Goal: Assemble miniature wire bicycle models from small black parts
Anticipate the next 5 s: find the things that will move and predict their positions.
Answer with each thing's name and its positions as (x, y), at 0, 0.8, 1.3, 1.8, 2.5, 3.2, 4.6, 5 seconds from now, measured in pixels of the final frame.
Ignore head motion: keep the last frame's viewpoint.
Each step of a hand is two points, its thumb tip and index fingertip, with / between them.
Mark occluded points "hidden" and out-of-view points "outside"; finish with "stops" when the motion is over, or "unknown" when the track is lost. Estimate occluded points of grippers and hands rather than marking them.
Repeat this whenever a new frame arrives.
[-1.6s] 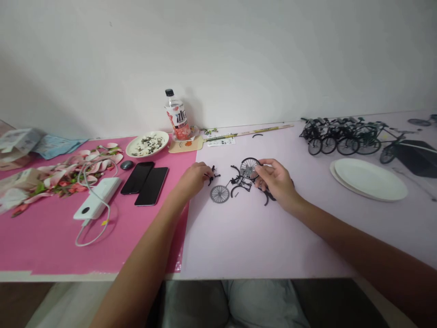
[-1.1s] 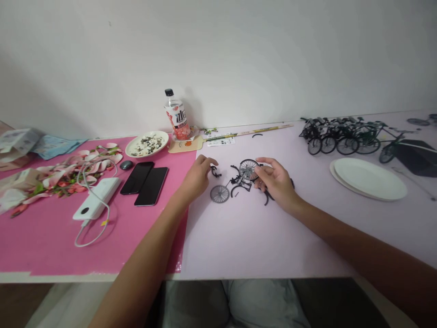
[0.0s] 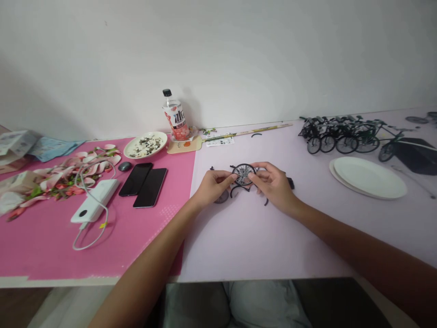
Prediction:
miniature spoked wheel with black tire: (244, 175) (244, 178) (245, 174) (245, 176) (244, 181) (243, 177) (223, 168) (224, 169)
left hand: (241, 175)/(237, 185) (241, 179)/(229, 195) (240, 182)/(246, 181) (242, 186)/(241, 165) (251, 196)/(244, 169) (248, 191)/(242, 165) (230, 175)/(220, 162) (232, 175)/(221, 162)
right hand: (248, 175)/(251, 170) (247, 177)/(249, 171) (248, 174)/(249, 165) (248, 176)/(245, 164) (248, 178)/(243, 168) (251, 171)/(251, 183) (252, 179)/(248, 169) (253, 174)/(251, 165)

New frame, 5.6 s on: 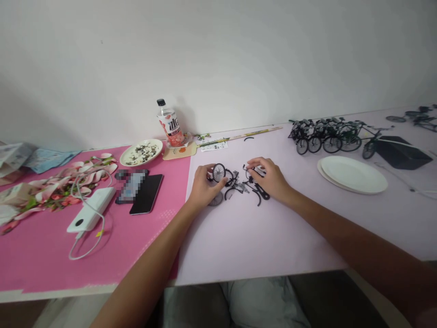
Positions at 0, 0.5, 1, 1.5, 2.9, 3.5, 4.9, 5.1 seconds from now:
black miniature bicycle frame: (257, 171) (259, 171) (258, 172) (256, 163) (245, 174) stops
left hand: (225, 179)/(216, 167) (223, 180)/(214, 165) (222, 181)/(214, 165) (222, 181)/(214, 165) (231, 181)/(232, 180) (228, 174)/(231, 180) (227, 184)/(227, 182) (225, 184)/(227, 184)
right hand: (249, 170)/(248, 166) (254, 169)/(251, 166) (248, 175)/(253, 177) (253, 165)/(254, 166) (246, 170)/(243, 172) (244, 176)/(243, 177) (244, 173)/(243, 174) (243, 174)/(243, 174)

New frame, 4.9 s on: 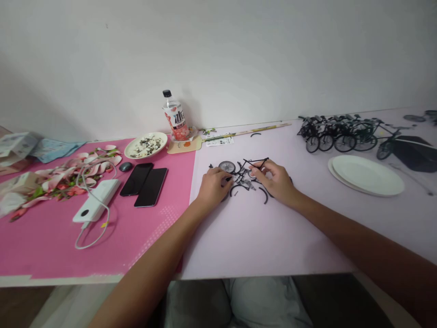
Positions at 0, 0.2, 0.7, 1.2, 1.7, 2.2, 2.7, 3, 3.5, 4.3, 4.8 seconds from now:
left hand: (232, 180)/(233, 178) (231, 180)/(232, 180) (228, 176)/(232, 175) (229, 172)/(233, 172) (232, 171)/(235, 173) (239, 177)/(242, 168) (239, 177)/(243, 168) (239, 177)/(241, 168) (242, 180)/(244, 171) (246, 176)/(242, 171) (248, 180)/(246, 176)

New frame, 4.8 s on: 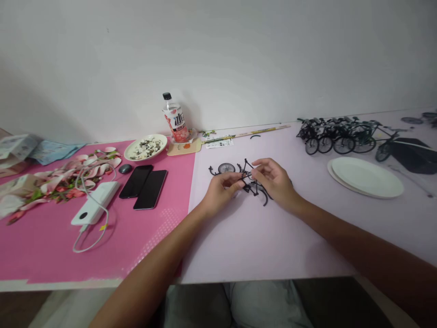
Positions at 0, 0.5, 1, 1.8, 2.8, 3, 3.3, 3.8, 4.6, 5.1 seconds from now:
black miniature bicycle frame: (249, 170) (245, 174) (235, 173) (233, 171) (238, 174) stops
left hand: (248, 182)/(245, 178) (251, 183)/(247, 178) (240, 175)/(236, 175) (240, 178)/(233, 174) (243, 183)/(238, 180) (244, 184)/(239, 182) (244, 184)/(240, 181) (247, 190)/(244, 179) (243, 186)/(242, 176) (240, 187)/(241, 177)
right hand: (251, 170)/(252, 167) (248, 175)/(247, 177) (245, 187)/(240, 185) (247, 179)/(248, 179) (245, 185)/(246, 182) (245, 186)/(246, 182) (244, 186)/(247, 183) (248, 182)/(248, 183) (248, 182)/(245, 183) (248, 183)/(244, 185)

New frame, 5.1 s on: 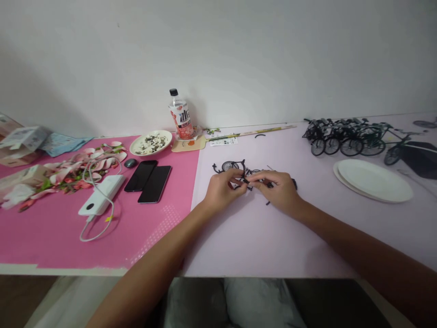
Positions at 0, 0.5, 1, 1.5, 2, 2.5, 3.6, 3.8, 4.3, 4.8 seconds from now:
black miniature bicycle frame: (242, 173) (243, 174) (243, 174) (244, 174) (245, 173) (243, 170) (250, 173) (249, 174) (263, 152) (257, 156)
tiny black bicycle saddle: (247, 181) (247, 182) hidden hidden hidden (246, 180) hidden hidden (265, 140) (260, 143)
left hand: (244, 185)/(245, 175) (245, 186)/(245, 178) (248, 186)/(246, 176) (248, 185)/(246, 177) (247, 185)/(246, 178) (243, 183)/(246, 175) (246, 175)/(252, 174) (237, 166)/(240, 165) (241, 184)/(241, 181) (243, 180)/(241, 175)
right hand: (251, 181)/(247, 182) (250, 182)/(248, 183) (247, 184)/(250, 182) (247, 183)/(251, 180) (246, 185)/(252, 177) (247, 189)/(248, 178) (256, 170)/(254, 176) (254, 170)/(257, 177) (269, 154)/(270, 159) (264, 158)/(267, 160)

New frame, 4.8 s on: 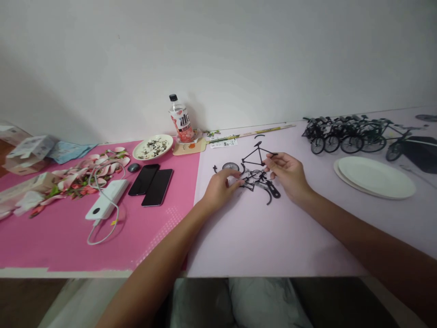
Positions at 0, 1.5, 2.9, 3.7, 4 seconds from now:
black miniature bicycle frame: (256, 157) (248, 170) (254, 162) (258, 157) (257, 158)
tiny black bicycle saddle: (258, 144) (248, 159) (257, 151) (264, 147) (265, 149)
left hand: (243, 181)/(241, 176) (236, 171)/(239, 175) (232, 171)/(234, 168) (233, 166)/(230, 166) (239, 171)/(240, 171)
right hand: (263, 159)/(266, 160) (255, 167)/(254, 172) (262, 160)/(262, 166) (266, 157)/(266, 163) (266, 157)/(266, 163)

